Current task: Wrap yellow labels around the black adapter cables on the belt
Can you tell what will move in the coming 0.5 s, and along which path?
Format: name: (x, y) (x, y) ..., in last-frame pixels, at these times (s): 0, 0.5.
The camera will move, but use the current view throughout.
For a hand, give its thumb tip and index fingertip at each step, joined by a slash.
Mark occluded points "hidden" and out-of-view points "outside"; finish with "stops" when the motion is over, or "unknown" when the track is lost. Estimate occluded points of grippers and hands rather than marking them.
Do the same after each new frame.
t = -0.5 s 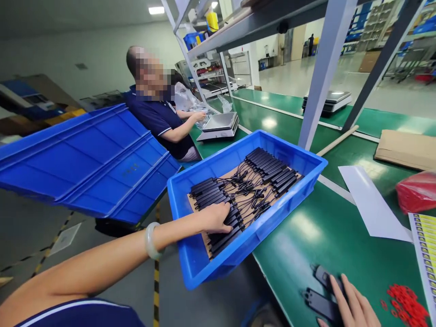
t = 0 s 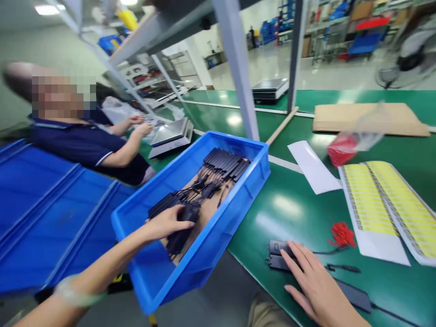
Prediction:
bunch of black adapters with cables: (300, 268) (309, 276)
right hand: (290, 280)/(281, 253) (384, 274)/(374, 271)

